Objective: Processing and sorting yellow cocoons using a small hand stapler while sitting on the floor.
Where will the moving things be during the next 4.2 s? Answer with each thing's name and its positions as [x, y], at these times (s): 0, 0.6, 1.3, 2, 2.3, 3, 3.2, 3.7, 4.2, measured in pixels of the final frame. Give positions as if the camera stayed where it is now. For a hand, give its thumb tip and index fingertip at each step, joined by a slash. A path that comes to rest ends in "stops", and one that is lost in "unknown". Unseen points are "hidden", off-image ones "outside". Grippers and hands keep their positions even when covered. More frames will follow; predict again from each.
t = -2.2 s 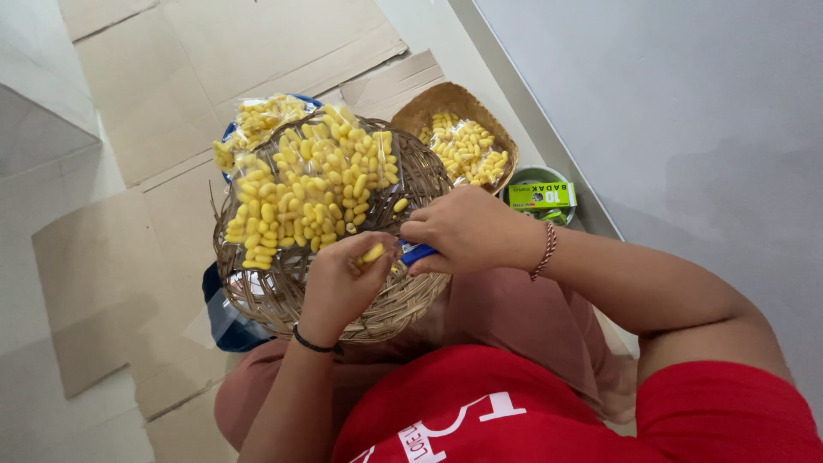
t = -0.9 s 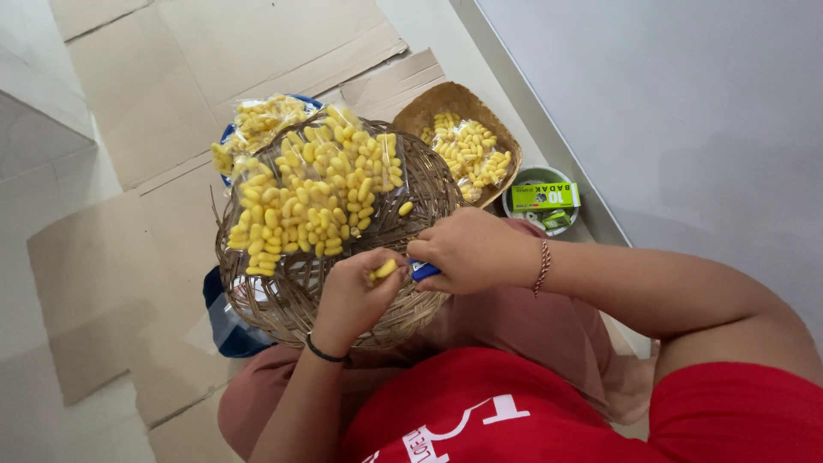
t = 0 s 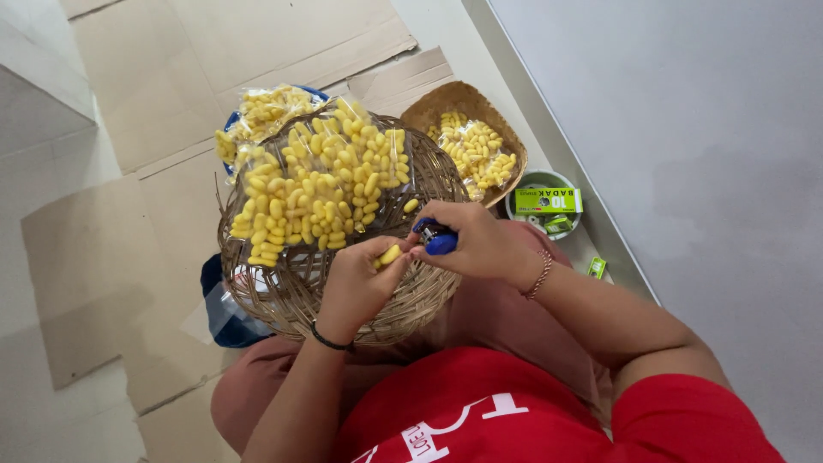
blue hand stapler: [437, 238] [431, 248] [438, 234] [427, 242] [426, 243] [423, 249] [422, 248] [428, 239] [424, 249]
small clear packet of yellow cocoons: [390, 256] [391, 267] [392, 259] [394, 247] [393, 247] [394, 251] [393, 252] [387, 256] [392, 274]
left hand: [408, 260]/[410, 250] [406, 275]/[406, 259] [393, 261]/[397, 251] [394, 247]/[394, 234] [395, 245]/[397, 234] [396, 253]/[398, 241] [396, 255]/[399, 243] [391, 261]/[392, 248] [399, 275]/[402, 265]
right hand: [414, 257]/[415, 236] [410, 260]/[414, 244] [413, 255]/[421, 232] [415, 277]/[432, 227] [417, 277]/[432, 231] [415, 273]/[425, 237] [416, 270]/[423, 241] [409, 267]/[414, 220] [404, 269]/[404, 253]

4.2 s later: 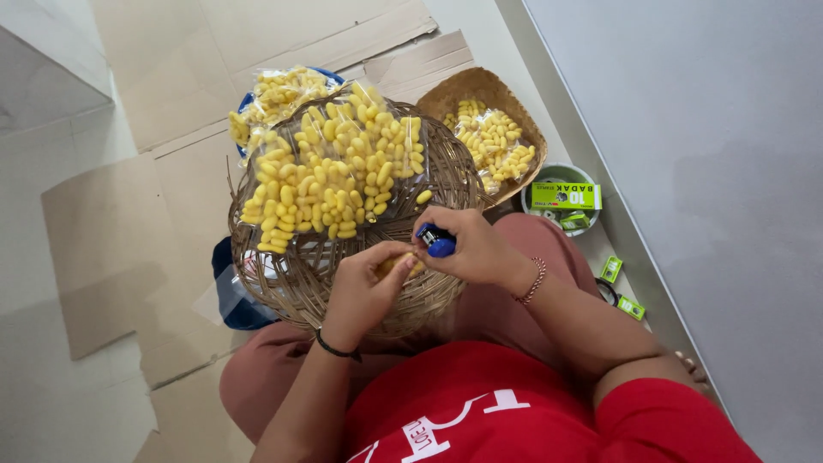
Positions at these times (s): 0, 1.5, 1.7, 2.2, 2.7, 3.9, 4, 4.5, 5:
blue hand stapler: [437, 240] [455, 229] [456, 231] [443, 245] [439, 244] [427, 265] [428, 263] [422, 263] [411, 284]
small clear packet of yellow cocoons: [404, 265] [399, 265] [399, 258] [406, 257] [405, 258] [399, 268] [399, 267] [389, 275] [353, 237]
left hand: [410, 266]/[414, 256] [397, 255]/[403, 251] [398, 245]/[405, 240] [414, 252]/[418, 244] [415, 252]/[419, 245] [433, 288]/[414, 245] [425, 281]/[412, 246] [395, 298]/[388, 258] [348, 252]/[339, 233]
right hand: [416, 260]/[417, 244] [434, 256]/[434, 220] [443, 262]/[443, 218] [432, 282]/[441, 230] [432, 278]/[442, 235] [428, 282]/[423, 252] [421, 278]/[425, 253] [412, 281]/[422, 255] [403, 314]/[405, 267]

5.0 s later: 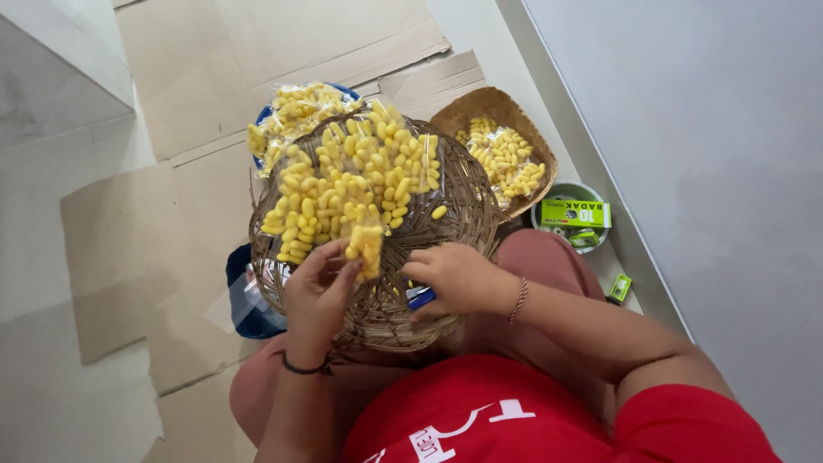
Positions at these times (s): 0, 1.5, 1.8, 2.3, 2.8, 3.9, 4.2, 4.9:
blue hand stapler: [420, 296] [409, 277] stops
small clear packet of yellow cocoons: [365, 248] [398, 245] [407, 244] [400, 248] [528, 148] hidden hidden hidden
small clear packet of yellow cocoons: [358, 216] [358, 216] [358, 216] [358, 216] [358, 216] [358, 238] [375, 242] [378, 253]
single yellow cocoon: [438, 212] [438, 212] [438, 212] [438, 212] [438, 212] [424, 223] [397, 226] hidden
left hand: [360, 263]/[351, 244] [406, 257]/[402, 247] [406, 252]/[400, 236] [406, 260]/[397, 244] [314, 248]/[311, 226] [370, 243]/[340, 194] [387, 252]/[372, 229] [399, 264]/[387, 234]
right hand: [412, 325]/[415, 278] [407, 279]/[410, 242] [417, 272]/[421, 239] [410, 275]/[416, 259] [532, 164]/[541, 175] [437, 231]/[431, 224] [415, 235]/[413, 228] [387, 240]/[389, 236]

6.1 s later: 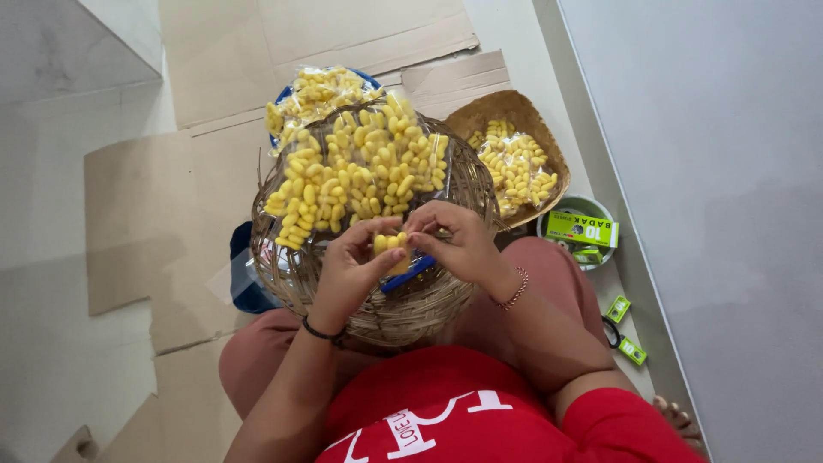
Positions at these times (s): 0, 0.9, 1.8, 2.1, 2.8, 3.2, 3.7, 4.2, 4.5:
small clear packet of yellow cocoons: [392, 250] [389, 256] [393, 263] [395, 260] [398, 259] [400, 264] [401, 264] [394, 263] [394, 263]
left hand: [410, 255]/[401, 221] [394, 234]/[391, 235] [382, 232]/[389, 234] [382, 233]/[386, 229] [366, 232]/[377, 237] [376, 242]/[369, 233] [388, 239]/[389, 236] [398, 245]/[393, 244] [409, 251]/[396, 230]
right hand: [404, 239]/[406, 235] [403, 239]/[405, 239] [404, 236]/[409, 243] [406, 235]/[413, 240] [412, 232]/[419, 240] [412, 236]/[423, 245] [411, 238]/[418, 245] [404, 241]/[407, 241] [406, 239]/[410, 245]

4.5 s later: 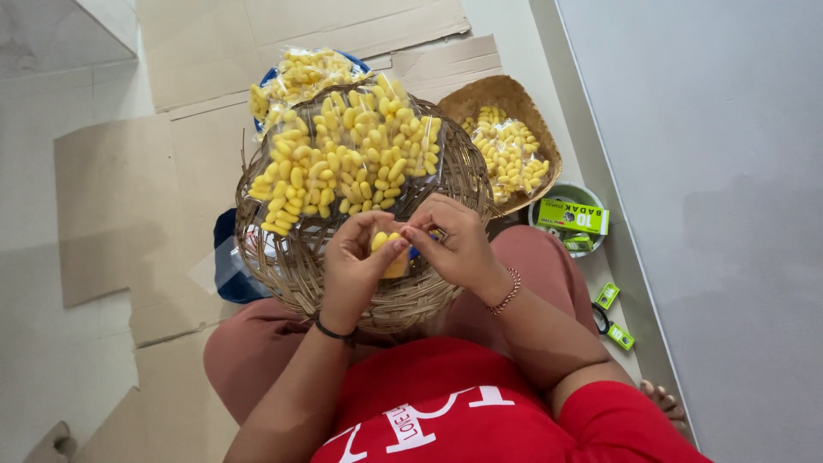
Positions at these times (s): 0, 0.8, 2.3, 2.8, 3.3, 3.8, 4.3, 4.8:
blue hand stapler: [414, 252] [393, 255] [458, 243] [457, 246] [456, 246] [456, 246] [455, 249] [460, 252]
small clear packet of yellow cocoons: [391, 252] [363, 252] [397, 243] [401, 244] [403, 244] [403, 244] [405, 244] [421, 253]
left hand: [406, 241]/[392, 219] [383, 238]/[374, 232] [410, 245]/[411, 237] [417, 247]/[414, 238] [418, 248]/[415, 238] [418, 247]/[415, 237] [418, 248]/[416, 237] [448, 275]/[436, 242]
right hand: [403, 228]/[407, 235] [400, 252]/[401, 241] [442, 283]/[446, 233] [443, 282]/[444, 236] [441, 280]/[443, 236] [444, 278]/[445, 236] [438, 269]/[452, 238] [448, 265]/[461, 240]

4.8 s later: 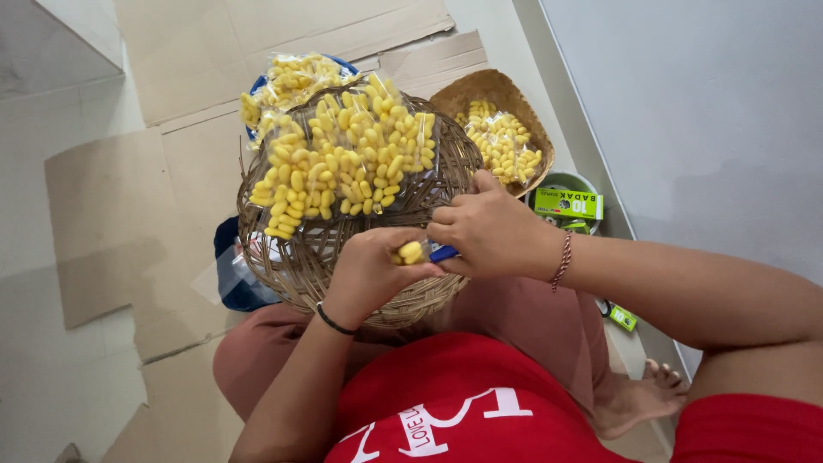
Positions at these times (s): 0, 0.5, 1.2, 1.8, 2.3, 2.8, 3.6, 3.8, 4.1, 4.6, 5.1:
blue hand stapler: [444, 253] [439, 247] [444, 219] [447, 223] [447, 220] [458, 229] [444, 247] [443, 247] [442, 246] stops
small clear packet of yellow cocoons: [410, 253] [405, 247] [394, 242] [402, 263] [405, 255] [411, 251] [421, 254] [421, 254] [407, 251] stops
left hand: [439, 274]/[425, 241] [427, 261]/[421, 239] [423, 258]/[407, 229] [402, 245]/[402, 241] [395, 233]/[402, 235] [404, 233]/[411, 234] [418, 242]/[422, 242] [419, 242]/[421, 244] [421, 246]/[423, 242] [428, 259]/[421, 235] [429, 262]/[419, 223]
right hand: [439, 263]/[451, 237] [431, 261]/[441, 230] [418, 241]/[423, 223] [419, 244]/[423, 231] [417, 243]/[423, 229] [441, 264]/[448, 218] [442, 278]/[453, 235] [443, 275]/[454, 238] [444, 269]/[453, 237] [442, 268]/[449, 237] [434, 265]/[442, 240]

